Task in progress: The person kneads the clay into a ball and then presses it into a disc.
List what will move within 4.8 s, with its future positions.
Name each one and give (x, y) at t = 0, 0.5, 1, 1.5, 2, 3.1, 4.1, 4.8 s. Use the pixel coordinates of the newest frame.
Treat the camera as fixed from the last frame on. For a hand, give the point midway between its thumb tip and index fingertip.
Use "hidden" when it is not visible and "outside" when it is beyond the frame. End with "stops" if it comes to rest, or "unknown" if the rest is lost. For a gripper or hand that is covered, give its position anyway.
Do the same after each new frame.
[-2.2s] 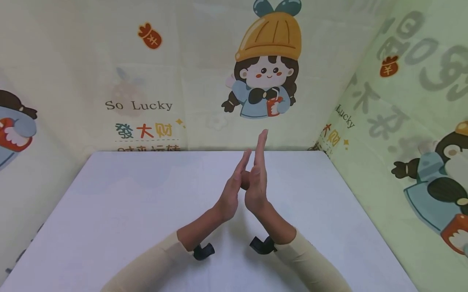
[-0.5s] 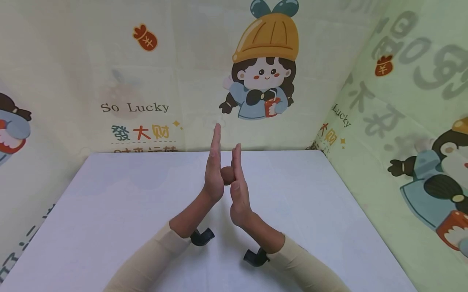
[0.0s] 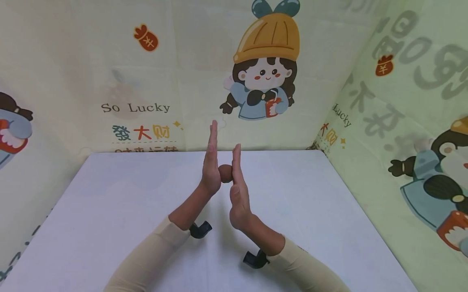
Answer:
brown clay ball: (226, 174) (236, 179) (246, 185) (253, 185) (250, 186) (228, 183) (238, 183) (252, 185)
left hand: (214, 133) (230, 146) (242, 160) (249, 166) (244, 162) (209, 133) (236, 150) (248, 166)
right hand: (236, 167) (243, 166) (259, 160) (267, 155) (262, 160) (237, 181) (244, 173) (265, 154)

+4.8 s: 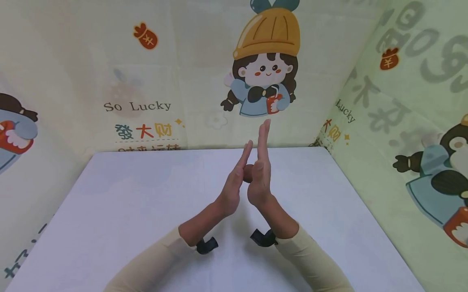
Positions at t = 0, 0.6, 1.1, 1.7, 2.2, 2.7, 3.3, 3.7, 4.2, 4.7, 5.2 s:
brown clay ball: (249, 174) (249, 172) (244, 175) (233, 173) (227, 174) (229, 174) (242, 177) (248, 176) (249, 174) (248, 174) (241, 173)
left hand: (245, 155) (244, 154) (236, 150) (219, 134) (212, 126) (217, 132) (238, 148) (244, 153) (244, 154) (241, 152) (232, 143)
right hand: (261, 141) (261, 140) (255, 149) (241, 161) (237, 171) (237, 172) (249, 160) (257, 149) (262, 144) (262, 143) (251, 149)

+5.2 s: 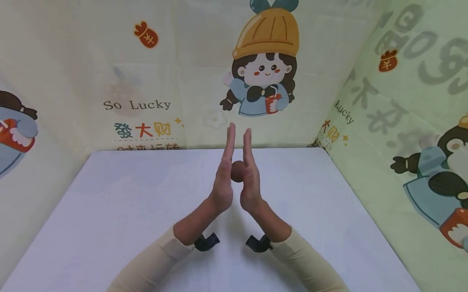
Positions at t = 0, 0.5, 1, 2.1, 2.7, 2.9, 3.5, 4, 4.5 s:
brown clay ball: (238, 171) (232, 170) (229, 170) (240, 174) (244, 175) (244, 174) (236, 171) (224, 163) (218, 160)
left hand: (229, 142) (219, 130) (214, 124) (237, 146) (240, 154) (240, 155) (228, 146) (213, 126) (206, 118)
right hand: (248, 148) (241, 157) (238, 166) (250, 154) (259, 146) (259, 145) (247, 149) (234, 150) (227, 155)

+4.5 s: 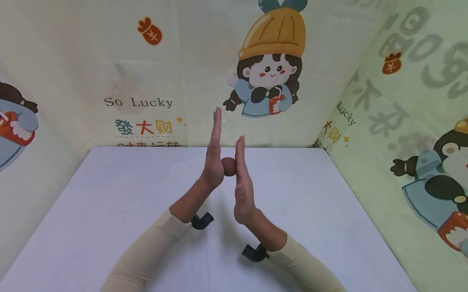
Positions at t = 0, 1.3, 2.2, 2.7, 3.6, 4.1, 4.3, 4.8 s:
brown clay ball: (229, 166) (252, 174) (255, 177) (251, 177) (242, 175) (246, 174) (248, 175) (256, 175)
left hand: (217, 123) (246, 151) (250, 158) (244, 148) (231, 133) (237, 137) (242, 141) (250, 150)
right hand: (240, 162) (265, 151) (268, 148) (262, 154) (254, 169) (259, 166) (262, 165) (272, 153)

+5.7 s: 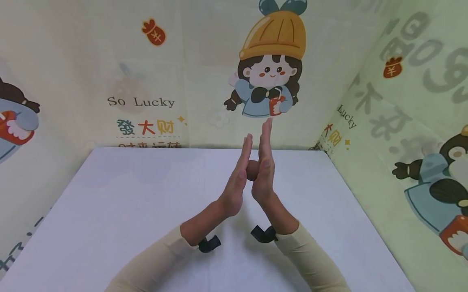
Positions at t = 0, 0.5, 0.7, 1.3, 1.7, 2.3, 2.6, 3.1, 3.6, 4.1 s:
brown clay ball: (253, 170) (249, 171) (246, 171) (237, 170) (232, 170) (237, 172) (242, 173) (250, 175) stops
left hand: (248, 153) (244, 150) (240, 147) (227, 132) (223, 129) (232, 138) (237, 144) (245, 154) (249, 158) (249, 158)
right hand: (268, 139) (261, 145) (256, 149) (245, 160) (243, 163) (248, 164) (254, 160) (266, 150) stops

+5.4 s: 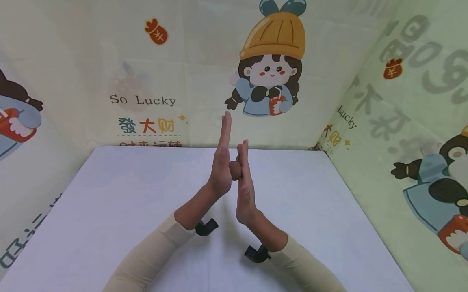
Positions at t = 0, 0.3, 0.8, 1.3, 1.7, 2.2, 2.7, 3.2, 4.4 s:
brown clay ball: (235, 170) (233, 170) (239, 172) (248, 173) (252, 173) (253, 174) (250, 173) (241, 171) (235, 169)
left hand: (227, 129) (226, 129) (234, 137) (245, 147) (249, 154) (250, 157) (246, 152) (233, 140) (228, 132)
right hand: (245, 163) (246, 165) (250, 165) (262, 158) (270, 150) (270, 146) (262, 149) (250, 157) (245, 168)

